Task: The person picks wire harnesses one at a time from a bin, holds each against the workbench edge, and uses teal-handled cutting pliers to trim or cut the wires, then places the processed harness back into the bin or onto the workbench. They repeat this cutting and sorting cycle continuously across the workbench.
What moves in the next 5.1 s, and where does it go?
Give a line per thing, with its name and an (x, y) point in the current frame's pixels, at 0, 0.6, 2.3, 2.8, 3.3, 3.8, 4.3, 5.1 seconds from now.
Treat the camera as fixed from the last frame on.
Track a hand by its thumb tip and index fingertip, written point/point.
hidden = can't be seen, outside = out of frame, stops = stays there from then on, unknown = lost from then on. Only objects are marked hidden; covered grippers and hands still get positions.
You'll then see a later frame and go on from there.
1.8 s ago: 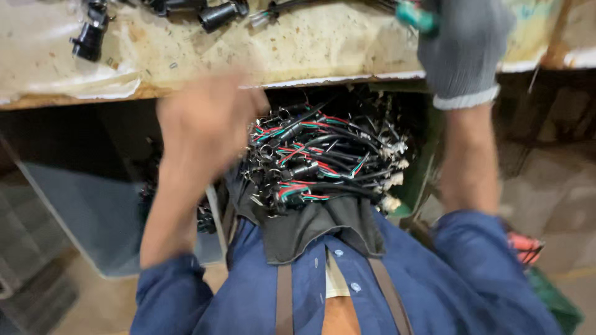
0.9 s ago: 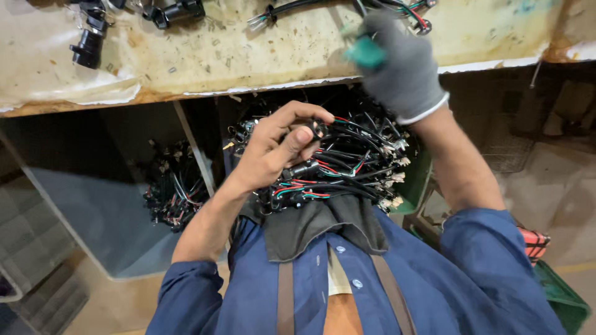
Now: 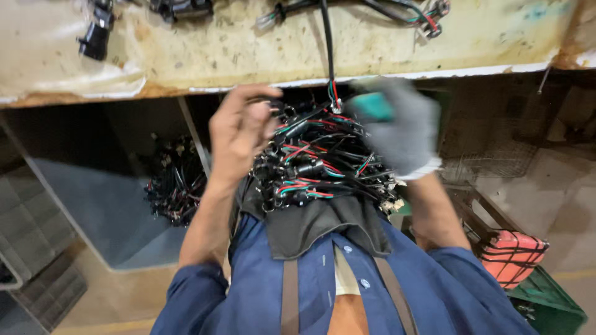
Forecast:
teal-handled pliers: (371, 106) (384, 118) (434, 81) outside (349, 6) (381, 63) (352, 59) (373, 105)
black wire harness: (329, 42) (343, 37) (331, 47) (388, 195) hidden hidden hidden hidden
black wire harness: hidden hidden hidden hidden hidden (337, 8) (340, 17) (321, 70)
black switch barrel: (270, 108) (325, 115) (304, 125) hidden hidden hidden hidden hidden
black switch barrel: (189, 7) (189, 7) (189, 7) (189, 7) (184, 21) (182, 70) (310, 119) (318, 119)
left hand: (277, 106)/(286, 94) (333, 114)/(337, 111) (315, 122)/(316, 107) (314, 180)/(328, 145) (201, 46)/(198, 2) (185, 85)/(196, 48) (316, 126)/(321, 101) (326, 122)/(329, 109)
right hand: (355, 95)/(369, 80) (344, 119)/(344, 113) (326, 87)/(332, 92) outside outside (388, 54)/(394, 33) (365, 64)/(379, 51) (336, 124)/(348, 116)

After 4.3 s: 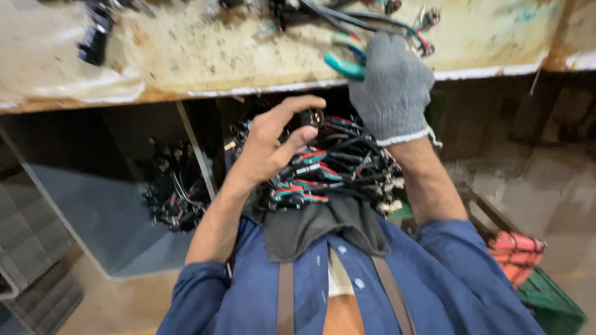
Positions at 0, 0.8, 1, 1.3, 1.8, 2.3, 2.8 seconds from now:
teal-handled pliers: (347, 61) (369, 107) (502, 132) (461, 97) (393, 77) (343, 62) (321, 170)
black wire harness: (335, 20) (317, 73) (236, 79) (256, 126) hidden hidden hidden
black wire harness: hidden hidden hidden hidden hidden (326, 15) (337, 46)
black switch barrel: (307, 120) (315, 121) (313, 126) (313, 149) hidden hidden hidden
black switch barrel: (93, 46) (93, 46) (93, 46) (93, 46) (118, 54) (145, 63) (300, 121)
left hand: (313, 127)/(317, 103) (323, 123)/(326, 111) (317, 134)/(324, 118) (320, 155)/(321, 146) (175, 86)/(134, 61) (181, 69)/(142, 57) (314, 133)/(320, 100)
right hand: (361, 67)/(374, 54) (333, 126)/(345, 118) (362, 119)/(369, 112) (348, 106)/(352, 94) unknown

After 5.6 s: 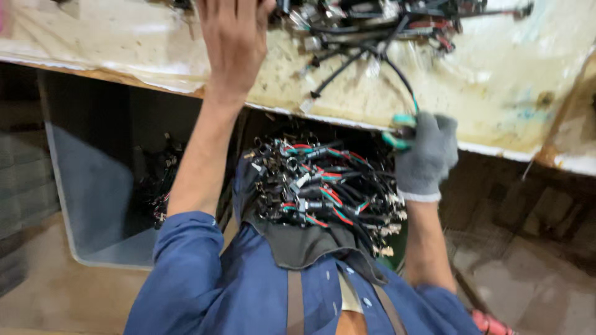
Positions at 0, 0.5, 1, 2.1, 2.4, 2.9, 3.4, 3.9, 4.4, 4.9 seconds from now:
teal-handled pliers: (400, 132) (400, 125) (359, 188) (449, 103) (457, 122) (436, 112) (422, 171) (483, 191) (474, 109) (401, 138)
black wire harness: (389, 63) (381, 63) (300, 89) hidden hidden hidden hidden hidden hidden hidden
black wire harness: hidden hidden hidden (453, 53) (476, 73) (437, 62) (403, 104) (325, 88) (381, 252) hidden
black switch barrel: hidden (347, 148) (328, 157) hidden hidden hidden hidden hidden hidden hidden
black switch barrel: hidden hidden hidden hidden hidden hidden (335, 148) (333, 160) hidden hidden
right hand: (409, 118)/(425, 115) (399, 127)/(414, 114) (350, 174)/(357, 161) (447, 94)/(465, 82) (457, 111)/(464, 109) (425, 112)/(439, 102) (388, 146)/(404, 144) (376, 161)/(384, 159) (432, 109)/(444, 103) (369, 119)/(378, 112)

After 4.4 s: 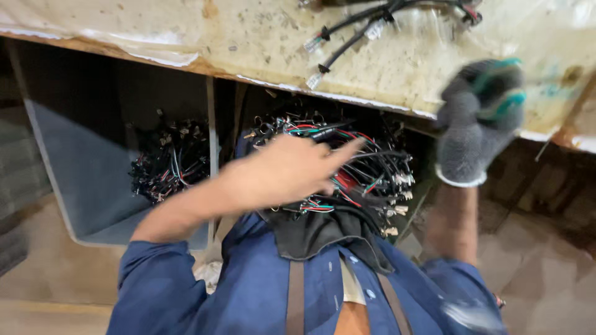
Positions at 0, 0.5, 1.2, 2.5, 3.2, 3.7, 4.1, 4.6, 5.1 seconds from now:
teal-handled pliers: (500, 87) (417, 119) (394, 130) hidden (417, 94) (394, 135) (498, 191) hidden hidden
black wire harness: hidden hidden hidden hidden (357, 32) (276, 124) (304, 107) hidden hidden
black switch barrel: hidden outside (338, 127) (342, 114) (332, 122) (330, 143) (331, 170) hidden hidden
left hand: (337, 175)/(360, 134) (280, 33)/(255, 1) (338, 139)/(353, 107) (352, 126)/(355, 103) (339, 135)/(348, 114) (344, 145)/(352, 127) (350, 178)/(364, 148) (248, 136)/(271, 111) (237, 3)/outside
right hand: (453, 87)/(467, 79) (382, 97)/(393, 90) (357, 118)/(361, 114) (440, 40)/(447, 40) (412, 93)/(424, 90) (360, 135)/(362, 129) (364, 154)/(372, 141) unknown

